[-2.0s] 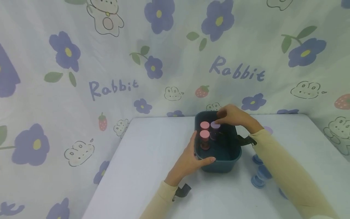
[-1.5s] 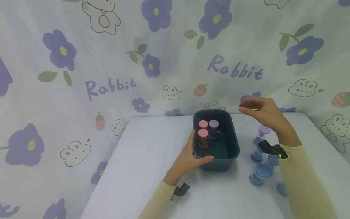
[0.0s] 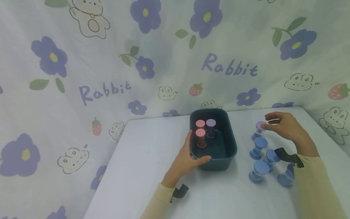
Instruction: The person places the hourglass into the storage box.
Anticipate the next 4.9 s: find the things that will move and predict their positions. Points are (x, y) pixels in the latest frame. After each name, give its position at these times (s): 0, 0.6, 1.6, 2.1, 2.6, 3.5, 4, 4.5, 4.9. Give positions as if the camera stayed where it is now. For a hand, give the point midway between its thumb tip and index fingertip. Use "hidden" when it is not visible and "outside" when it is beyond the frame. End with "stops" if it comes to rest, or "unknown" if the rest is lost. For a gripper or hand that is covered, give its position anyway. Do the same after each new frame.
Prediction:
purple hourglass: (259, 131) (259, 131) (260, 126) (258, 121) (249, 118) (226, 120) (218, 124) (214, 128) (213, 132)
right hand: (259, 122) (257, 127) (257, 120) (254, 114) (245, 110) (221, 112) (213, 118) (209, 123) (208, 127)

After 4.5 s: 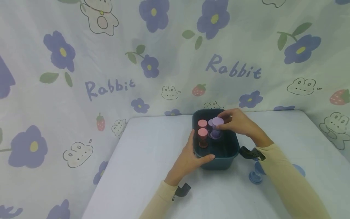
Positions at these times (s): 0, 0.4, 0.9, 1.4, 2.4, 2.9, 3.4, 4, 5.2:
purple hourglass: (217, 128) (216, 132) (215, 134) (215, 135) (213, 138) stops
right hand: (212, 123) (211, 127) (210, 129) (210, 131) (209, 134) (209, 135) (214, 125) (247, 125) (254, 143)

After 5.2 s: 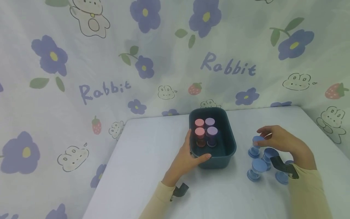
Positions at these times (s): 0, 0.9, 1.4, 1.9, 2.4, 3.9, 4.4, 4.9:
blue hourglass: (256, 147) (255, 144) (254, 137) (252, 129) (245, 128) (207, 135) (202, 142) (202, 145)
right hand: (252, 140) (254, 141) (252, 133) (250, 123) (243, 121) (202, 131) (197, 140) (197, 143)

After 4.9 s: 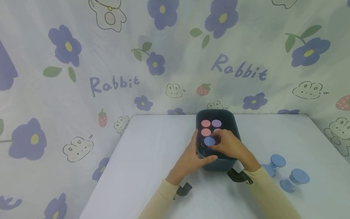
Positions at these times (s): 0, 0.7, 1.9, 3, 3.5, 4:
right hand: (204, 144) (204, 145) (202, 145) (262, 140) (277, 155) (276, 163)

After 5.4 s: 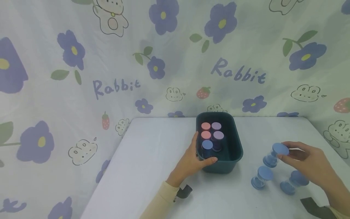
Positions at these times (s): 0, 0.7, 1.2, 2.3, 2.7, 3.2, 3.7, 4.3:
blue hourglass: (276, 155) (261, 141) (249, 135) (228, 138) (225, 140) (223, 141) stops
right hand: (276, 151) (263, 137) (252, 130) (226, 134) (222, 137) (220, 139) stops

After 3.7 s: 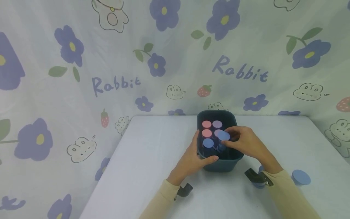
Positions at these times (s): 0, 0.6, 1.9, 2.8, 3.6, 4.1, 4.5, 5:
right hand: (219, 139) (219, 139) (216, 142) (215, 145) (215, 145) (219, 143) (246, 139) (288, 153)

